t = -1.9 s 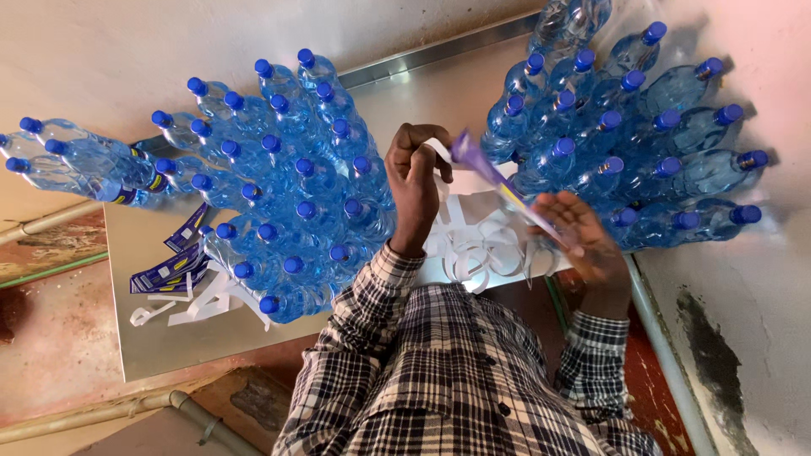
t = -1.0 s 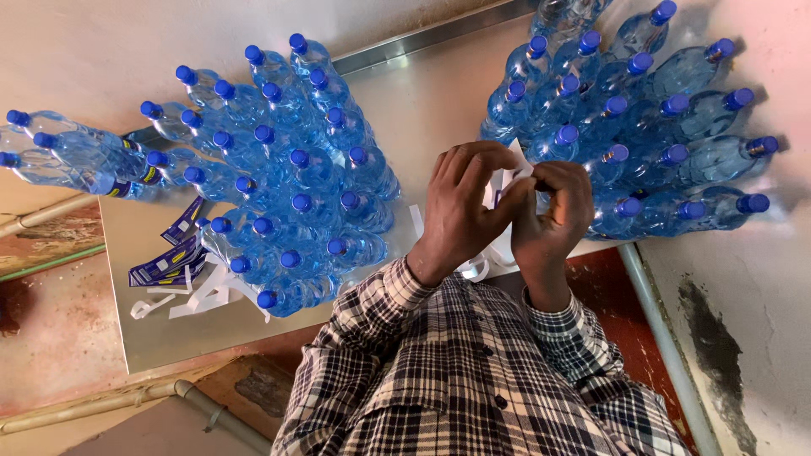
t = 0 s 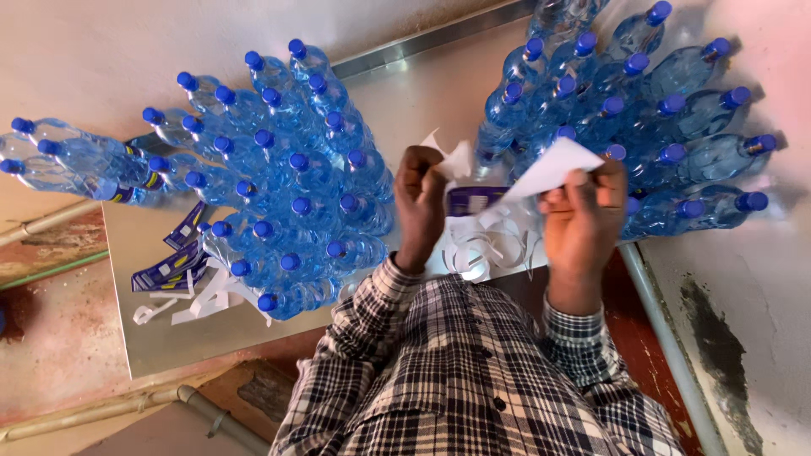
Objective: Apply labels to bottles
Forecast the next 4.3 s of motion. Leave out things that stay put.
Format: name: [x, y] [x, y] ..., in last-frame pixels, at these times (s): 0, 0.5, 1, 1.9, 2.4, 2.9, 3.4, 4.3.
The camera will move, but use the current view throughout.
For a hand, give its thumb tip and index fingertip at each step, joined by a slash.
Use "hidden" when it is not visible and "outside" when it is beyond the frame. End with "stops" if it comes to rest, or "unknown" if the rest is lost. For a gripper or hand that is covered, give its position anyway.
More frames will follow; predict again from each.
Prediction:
purple bottle label: [513, 193] [514, 170] [554, 193] [606, 222] [533, 187] [453, 197] [471, 238] [453, 248]
clear blue-capped water bottle: hidden hidden hidden outside outside [443, 185] [446, 207] [447, 204]
white backing paper strip: [452, 158] [433, 203] [426, 194] stops
left hand: [442, 177]/[446, 174] [499, 219]/[493, 186] [527, 232]/[528, 233] outside outside [464, 220]/[444, 194] [470, 244]/[435, 200] [440, 243]/[444, 230]
right hand: [580, 179]/[587, 172] [520, 234]/[530, 218] [563, 187]/[583, 164] [686, 220]/[698, 212] [593, 174]/[608, 158] [480, 200]/[493, 189] [467, 219]/[478, 220] [472, 239]/[485, 235]

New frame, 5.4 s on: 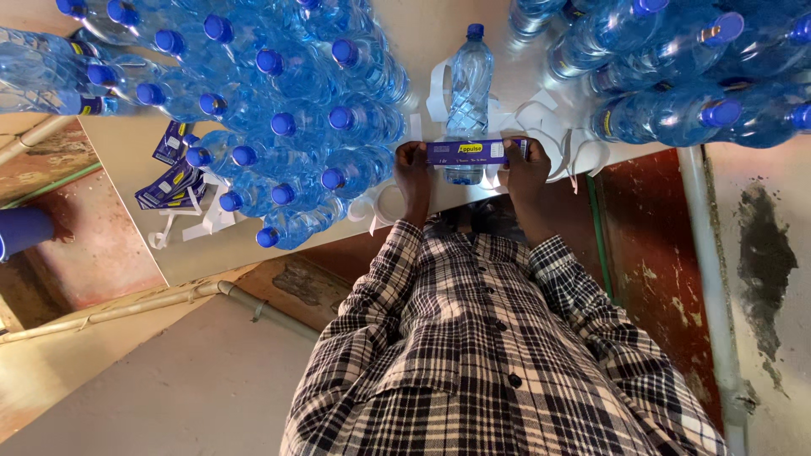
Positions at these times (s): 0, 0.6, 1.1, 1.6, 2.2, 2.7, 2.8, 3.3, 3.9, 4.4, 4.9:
purple bottle label: [470, 152] [466, 150] [469, 149] [467, 150] [468, 151] [462, 150] [461, 150] [450, 134] [433, 134] [453, 138] [481, 153]
clear blue-capped water bottle: [470, 104] [470, 104] [470, 104] [470, 104] [470, 104] [467, 103] [468, 105] [457, 99] [441, 103] [461, 101] [496, 74]
left hand: [424, 134]/[422, 134] [423, 128]/[422, 129] [421, 128]/[420, 128] [416, 130]/[416, 129] [419, 127]/[422, 128] [430, 130]/[431, 134] [428, 130]/[430, 133] [440, 126]/[444, 131] [427, 145]/[434, 141] [420, 120]/[419, 122] [449, 121]/[458, 117]
right hand: [509, 129]/[513, 131] [500, 126]/[500, 124] [512, 138]/[512, 137] [506, 136]/[508, 132] [508, 131]/[507, 129] [492, 128]/[489, 126] [492, 128]/[488, 124] [484, 124]/[507, 81] [502, 112]/[504, 93] [441, 95]/[462, 105] [494, 127]/[472, 94]

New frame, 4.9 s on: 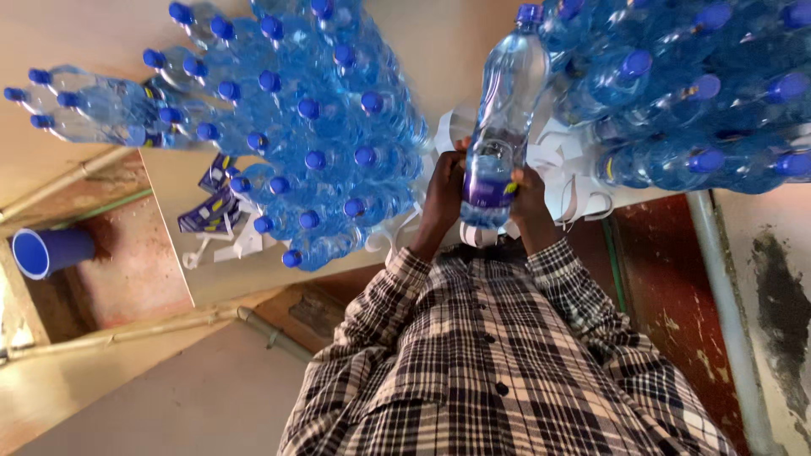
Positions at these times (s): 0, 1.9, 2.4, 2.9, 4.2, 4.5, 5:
clear blue-capped water bottle: hidden outside hidden hidden [437, 7] [440, 53] [461, 72]
pile of white paper scraps: [558, 175] [558, 175] [558, 175] [558, 175] [468, 211] [444, 207] [463, 208]
left hand: [462, 161]/[470, 157] outside outside outside outside [458, 3]/outside [489, 34]/[489, 13]
right hand: [502, 166]/[483, 138] [630, 238]/[663, 184] [708, 192]/[761, 153] [699, 218]/[735, 189] [468, 117]/[468, 117] [417, 148]/[414, 105] [388, 189]/[382, 156]

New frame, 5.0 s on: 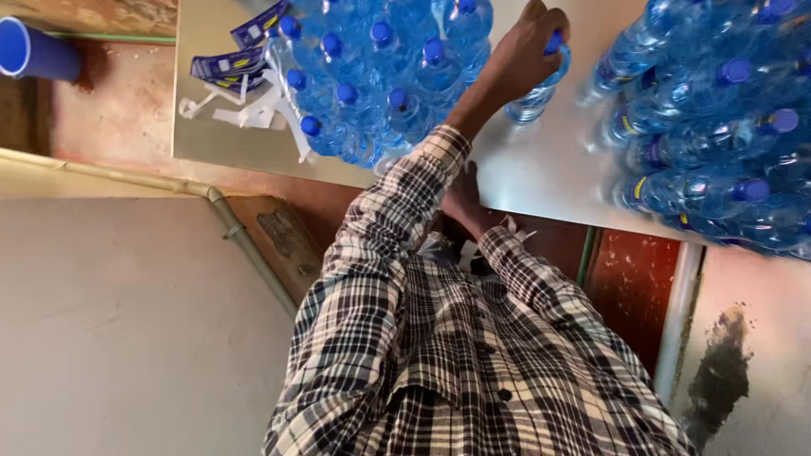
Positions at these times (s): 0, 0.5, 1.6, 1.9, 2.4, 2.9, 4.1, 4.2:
purple bottle label: hidden hidden [219, 28] [258, 88] [416, 154] [497, 177] [478, 181] [478, 183]
left hand: [577, 48]/[587, 27] [385, 173]/[376, 152] [218, 31]/[219, 38] [246, 88]/[243, 86] [389, 151]/[401, 146] [492, 164]/[497, 165] [474, 166]/[481, 164] [472, 170]/[477, 167]
right hand: [415, 188]/[422, 157] [501, 259]/[517, 240] [452, 251]/[467, 244] [376, 156]/[383, 122] [447, 162]/[450, 152] [500, 188]/[513, 185] [497, 172]/[491, 182] [499, 175]/[492, 188]

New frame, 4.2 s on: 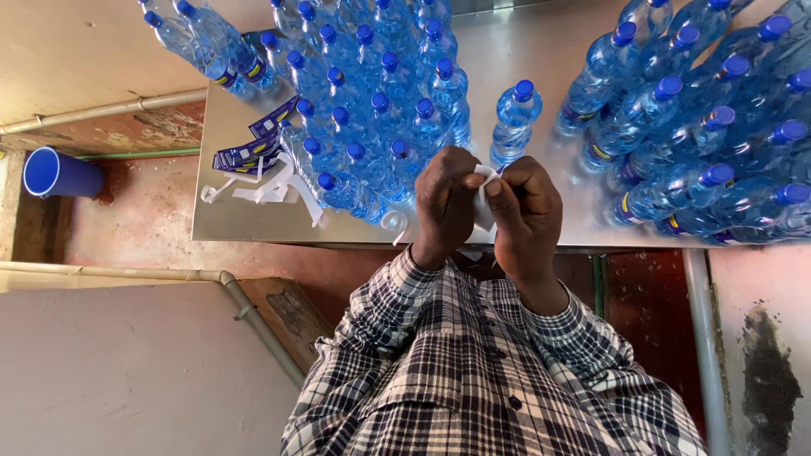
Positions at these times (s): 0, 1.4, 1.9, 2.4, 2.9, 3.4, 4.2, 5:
purple bottle label: [484, 196] [526, 212] [521, 218] [536, 198] [578, 167] [609, 189] [543, 205] [461, 138]
white backing paper strip: hidden hidden hidden hidden [515, 158] [507, 215] [524, 232] [524, 232]
left hand: [478, 184]/[481, 184] [524, 183]/[526, 180] [528, 177]/[530, 175] [529, 183]/[525, 160] [494, 167]/[495, 167] [506, 225]/[497, 209] [508, 166]/[510, 165] [419, 102]/[419, 96]
right hand: [501, 185]/[497, 200] [562, 195]/[559, 197] [553, 188]/[550, 195] [555, 179]/[551, 194] [618, 173]/[618, 182] [655, 184]/[646, 195] [619, 199]/[625, 194] [572, 263]/[572, 250]

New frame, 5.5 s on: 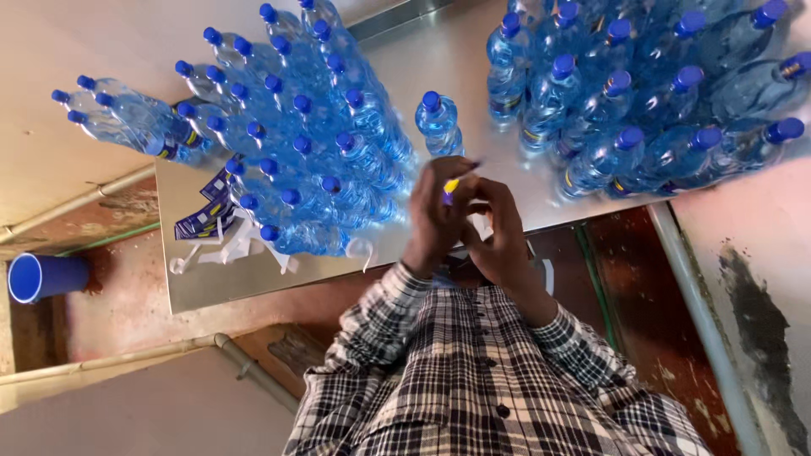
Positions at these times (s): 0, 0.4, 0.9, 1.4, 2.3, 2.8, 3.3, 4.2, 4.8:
clear blue-capped water bottle: [438, 125] [438, 125] [444, 119] [453, 152] [444, 151] [444, 151] [445, 151] [434, 153] [454, 159]
purple bottle label: [456, 186] [487, 182] [510, 212] [475, 179] [452, 189] [454, 187] [452, 187] [436, 188] [450, 194]
left hand: [471, 182]/[465, 173] [519, 229]/[494, 185] [478, 128]/[434, 115] [473, 190]/[448, 160] [424, 174]/[424, 192] [424, 173]/[425, 189] [432, 170]/[433, 184] [433, 183]/[434, 197] [436, 170]/[438, 183]
right hand: [460, 223]/[475, 184] [516, 195]/[520, 189] [530, 203]/[540, 206] [490, 159]/[506, 162] [484, 170]/[485, 180] [487, 168]/[487, 177] [480, 173]/[476, 180] [443, 171]/[449, 182] [441, 142]/[449, 145]

